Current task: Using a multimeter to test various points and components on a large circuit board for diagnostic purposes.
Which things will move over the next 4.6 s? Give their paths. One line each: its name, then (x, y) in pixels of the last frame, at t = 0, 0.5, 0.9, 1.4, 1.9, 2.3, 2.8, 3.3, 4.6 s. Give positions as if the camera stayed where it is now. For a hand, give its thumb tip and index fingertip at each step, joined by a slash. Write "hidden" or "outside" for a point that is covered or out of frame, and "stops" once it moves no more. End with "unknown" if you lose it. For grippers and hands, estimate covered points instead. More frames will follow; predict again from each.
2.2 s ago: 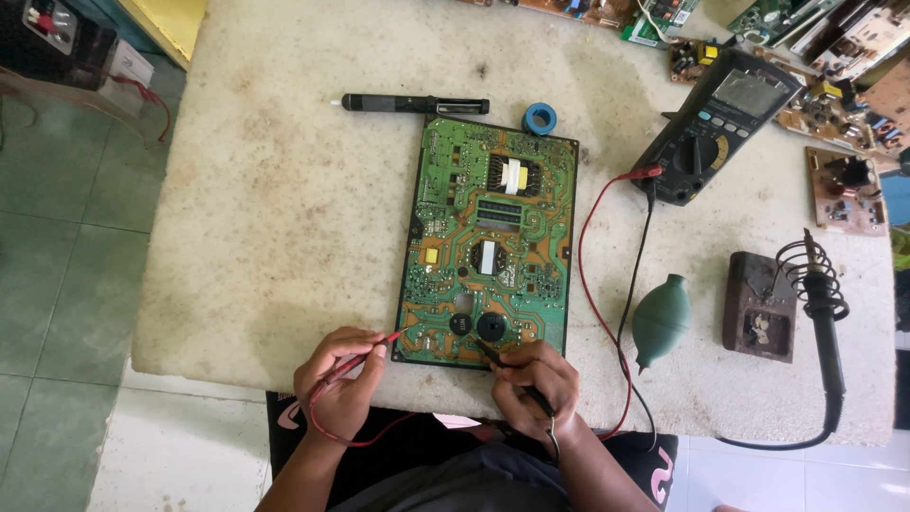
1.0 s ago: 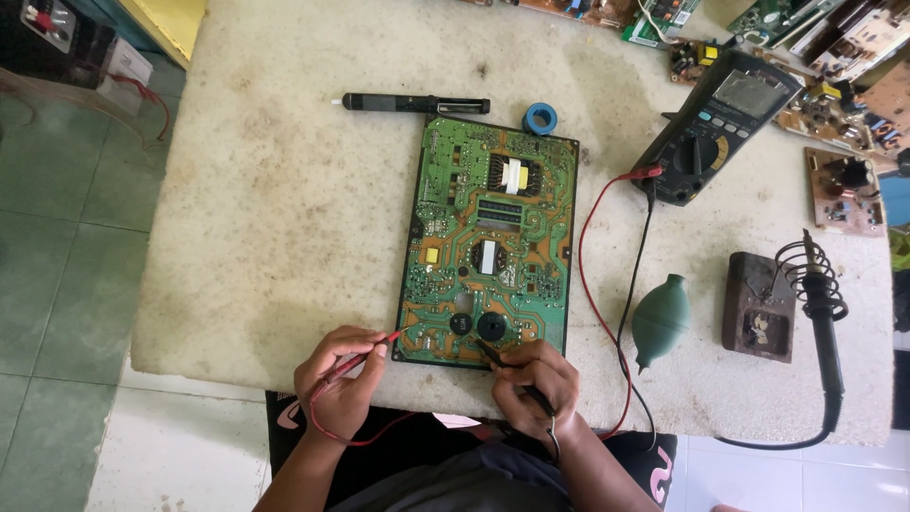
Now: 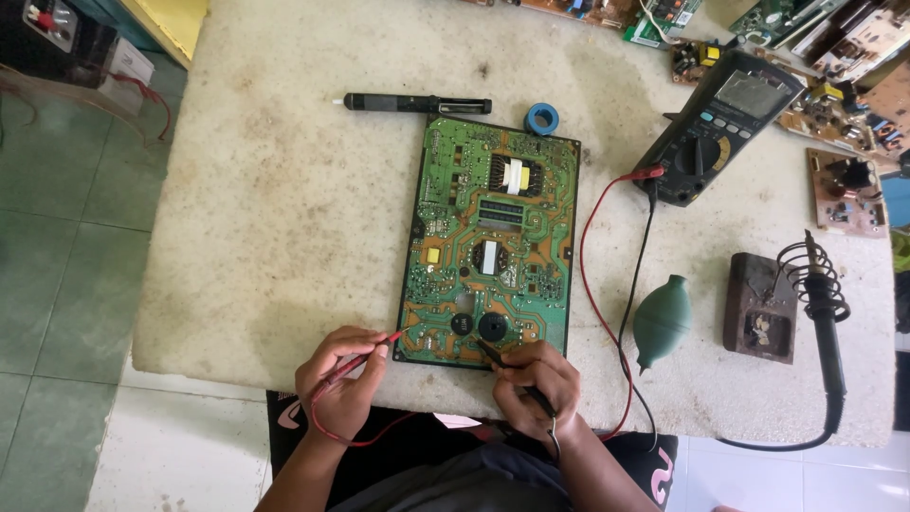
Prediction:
black multimeter probe: (513, 375) (537, 375) (596, 338) (575, 341) stops
right hand: (504, 370)/(515, 387) (523, 370)/(526, 380) (589, 333)/(598, 351) (564, 336)/(575, 354) stops

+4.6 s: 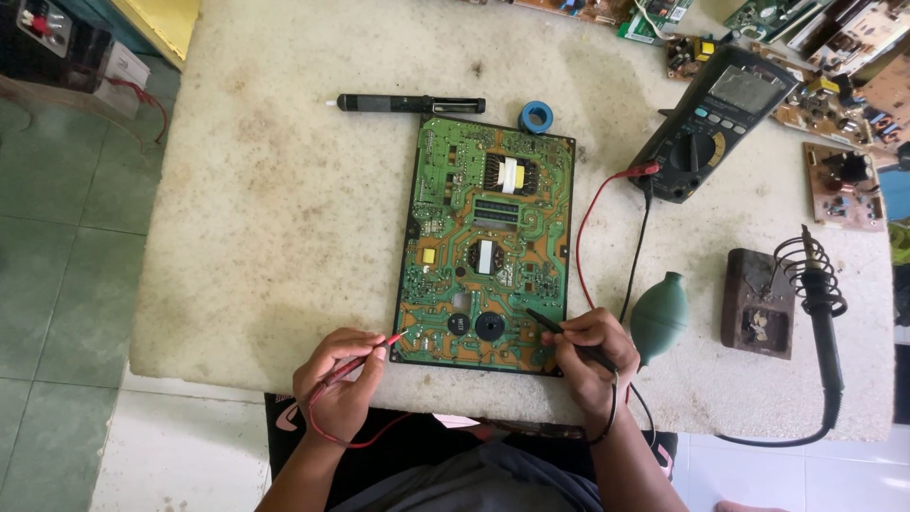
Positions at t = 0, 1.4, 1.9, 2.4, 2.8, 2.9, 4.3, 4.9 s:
black multimeter probe: (572, 340) (565, 337) (565, 338) (565, 338) (564, 338) (566, 338) (564, 343) (479, 335)
right hand: (562, 335)/(574, 352) (556, 336)/(565, 351) (557, 337)/(565, 351) (557, 337)/(564, 351) (557, 337)/(565, 352) (558, 337)/(565, 352) (553, 343)/(562, 355) (467, 338)/(487, 351)

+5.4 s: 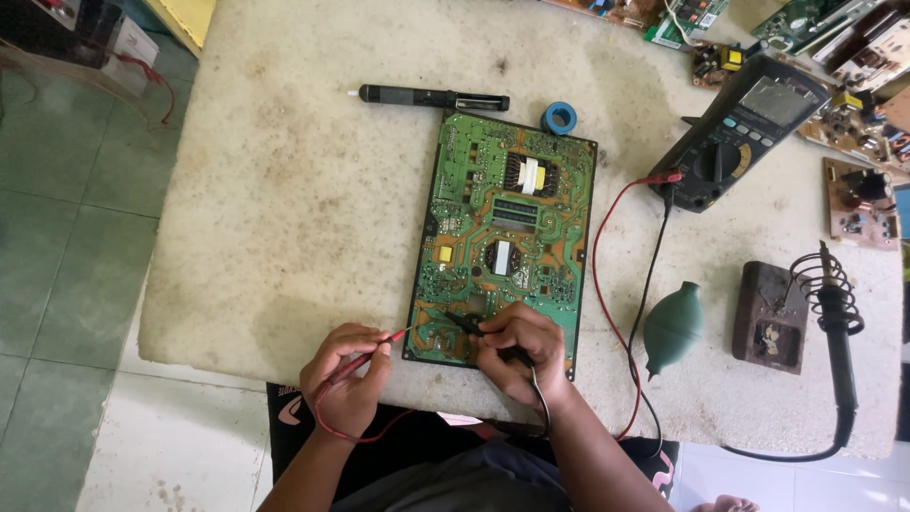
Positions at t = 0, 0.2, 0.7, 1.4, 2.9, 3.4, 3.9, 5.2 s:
red multimeter probe: (364, 358) (364, 357) (364, 357) (364, 358) (364, 356) (368, 344) stops
left hand: (385, 340)/(379, 348) (385, 341)/(379, 348) (384, 341)/(379, 348) (385, 339)/(379, 347) (384, 341)/(379, 346) (388, 337)/(381, 336) stops
right hand: (479, 340)/(497, 353) (478, 340)/(496, 353) (478, 340)/(496, 353) (481, 340)/(498, 353) (470, 340)/(484, 356) (467, 342)/(476, 355) stops

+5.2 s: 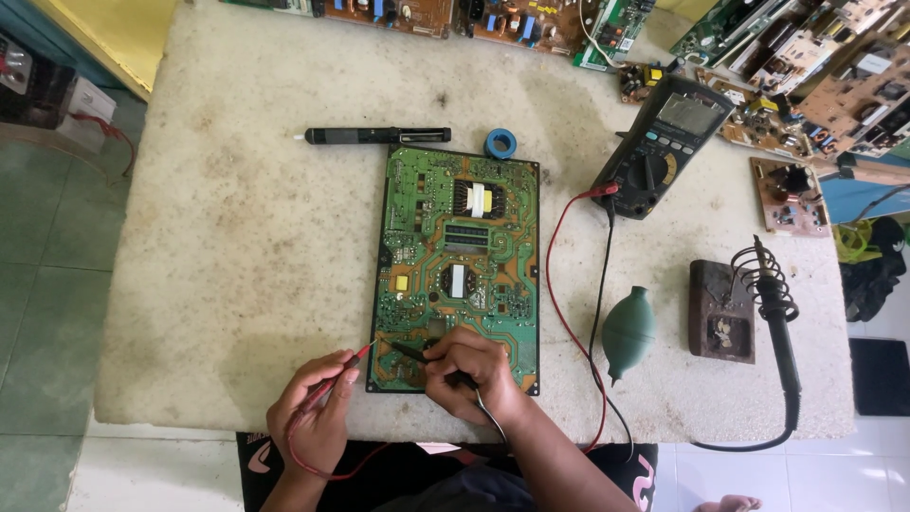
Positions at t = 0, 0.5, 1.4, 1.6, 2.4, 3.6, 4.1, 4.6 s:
red multimeter probe: (331, 381) (331, 382) (331, 381) (331, 382) (333, 381) (353, 393) stops
black multimeter probe: (434, 363) (434, 363) (434, 362) (434, 363) (450, 362) (499, 387) stops
left hand: (353, 372)/(346, 369) (353, 373)/(347, 369) (353, 373)/(347, 369) (353, 373)/(347, 368) (352, 373)/(347, 370) (373, 385)/(370, 383) (379, 386)/(375, 384) (381, 385)/(377, 383)
right hand: (431, 366)/(437, 379) (431, 364)/(438, 380) (430, 366)/(437, 380) (430, 365)/(440, 380) (447, 365)/(448, 370) (481, 384)/(504, 397) stops

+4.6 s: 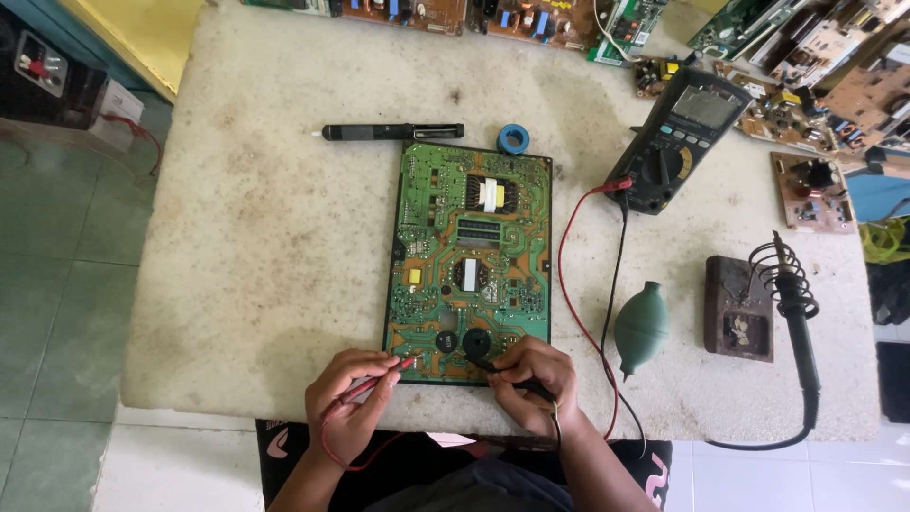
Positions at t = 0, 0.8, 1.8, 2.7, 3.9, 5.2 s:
black multimeter probe: (509, 377) (511, 379) (511, 380) (551, 370) (561, 390) (559, 389)
left hand: (394, 374)/(390, 372) (394, 374)/(391, 371) (393, 374)/(389, 373) (394, 372)/(390, 373) (401, 378)/(397, 369) (412, 371)/(404, 367)
right hand: (493, 374)/(513, 388) (493, 373)/(513, 388) (494, 374)/(514, 388) (534, 367)/(542, 372) (548, 386)/(564, 402) (541, 385)/(563, 400)

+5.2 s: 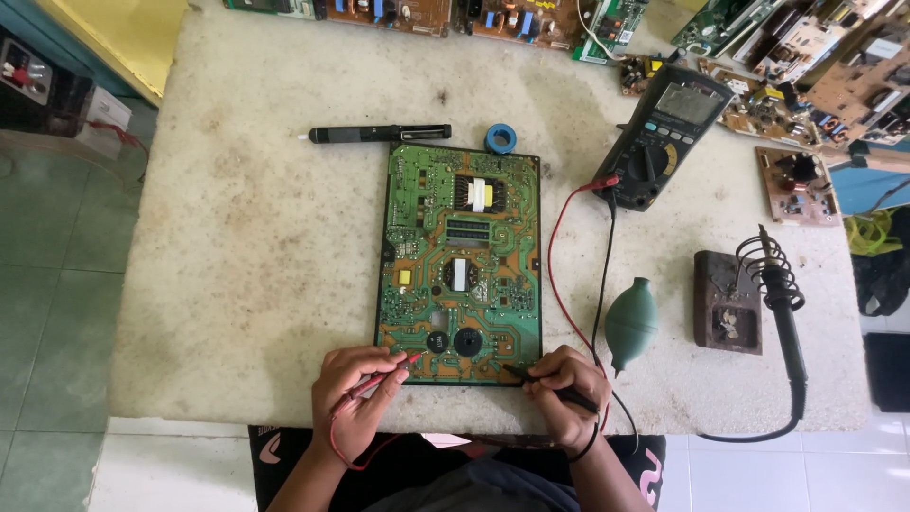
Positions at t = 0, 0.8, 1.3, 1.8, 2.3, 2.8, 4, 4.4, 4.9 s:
red multimeter probe: (378, 377) (379, 376) (381, 376) (380, 375) (380, 375) (380, 376) (381, 375) (372, 371) (370, 322)
black multimeter probe: (550, 387) (550, 388) (558, 369) (538, 354) stops
left hand: (404, 372)/(395, 368) (404, 372)/(395, 368) (405, 371)/(396, 367) (404, 371)/(395, 367) (404, 371)/(395, 369) (404, 371)/(395, 369) (404, 371)/(395, 369) (394, 368)/(385, 361) (391, 316)/(383, 313)
right hand: (533, 383)/(554, 397) (535, 382)/(555, 400) (543, 364)/(559, 378) (532, 353)/(542, 366) stops

